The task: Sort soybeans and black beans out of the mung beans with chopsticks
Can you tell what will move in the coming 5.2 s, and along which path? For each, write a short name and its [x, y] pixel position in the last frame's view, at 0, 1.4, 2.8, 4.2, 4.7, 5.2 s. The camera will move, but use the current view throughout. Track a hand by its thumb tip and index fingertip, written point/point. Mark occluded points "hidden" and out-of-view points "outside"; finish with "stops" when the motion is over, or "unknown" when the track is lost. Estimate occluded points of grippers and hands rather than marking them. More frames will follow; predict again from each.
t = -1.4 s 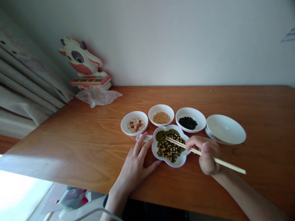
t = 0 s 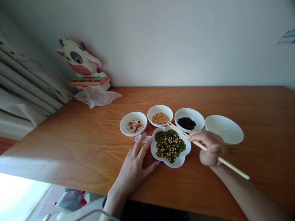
pair of wooden chopsticks: [204, 148] [201, 153] [202, 144] [200, 148] [204, 156] [203, 154]
right hand: [213, 148]/[188, 143] [204, 146]/[187, 151] [209, 137]/[188, 139] [200, 143]/[187, 143] [208, 153]/[191, 153] [206, 150]/[189, 152]

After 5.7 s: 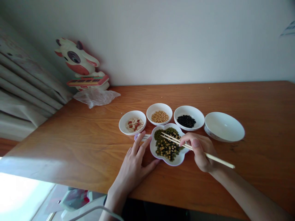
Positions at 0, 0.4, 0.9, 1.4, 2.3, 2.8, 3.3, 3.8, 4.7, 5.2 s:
pair of wooden chopsticks: [196, 150] [193, 149] [193, 150] [195, 151] [197, 152] [214, 155] [217, 149] [198, 156] [197, 154] [197, 152]
right hand: [190, 141]/[181, 147] [186, 140]/[180, 148] [188, 142]/[181, 148] [190, 142]/[182, 149] [196, 144]/[183, 151] [215, 158]/[194, 147] [222, 153]/[199, 141] [197, 154]/[184, 154] [195, 146]/[184, 151] [195, 144]/[183, 151]

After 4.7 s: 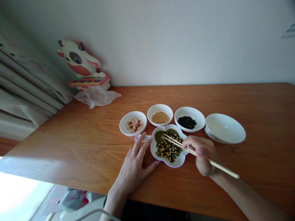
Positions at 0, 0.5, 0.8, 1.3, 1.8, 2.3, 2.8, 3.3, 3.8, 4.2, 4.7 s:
pair of wooden chopsticks: [199, 155] [198, 154] [199, 154] [200, 156] [198, 154] [198, 154] [201, 155] [198, 153] [198, 152] [203, 156] [220, 147]
right hand: [196, 148]/[185, 153] [196, 146]/[184, 152] [199, 147]/[185, 153] [203, 151]/[186, 155] [196, 147]/[185, 153] [196, 147]/[185, 153] [201, 148]/[186, 153] [199, 144]/[185, 152] [197, 143]/[185, 152] [208, 151]/[189, 154] [227, 149]/[204, 138]

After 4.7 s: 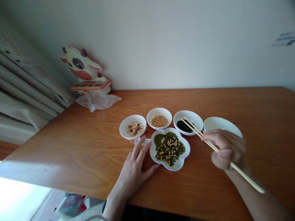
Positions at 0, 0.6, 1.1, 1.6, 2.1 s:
pair of wooden chopsticks: [217, 150] [199, 156] [197, 154] stops
right hand: [223, 152]/[202, 141] [197, 148]/[187, 154] [193, 145]/[185, 152] [193, 143]/[185, 152] [191, 145]/[184, 152]

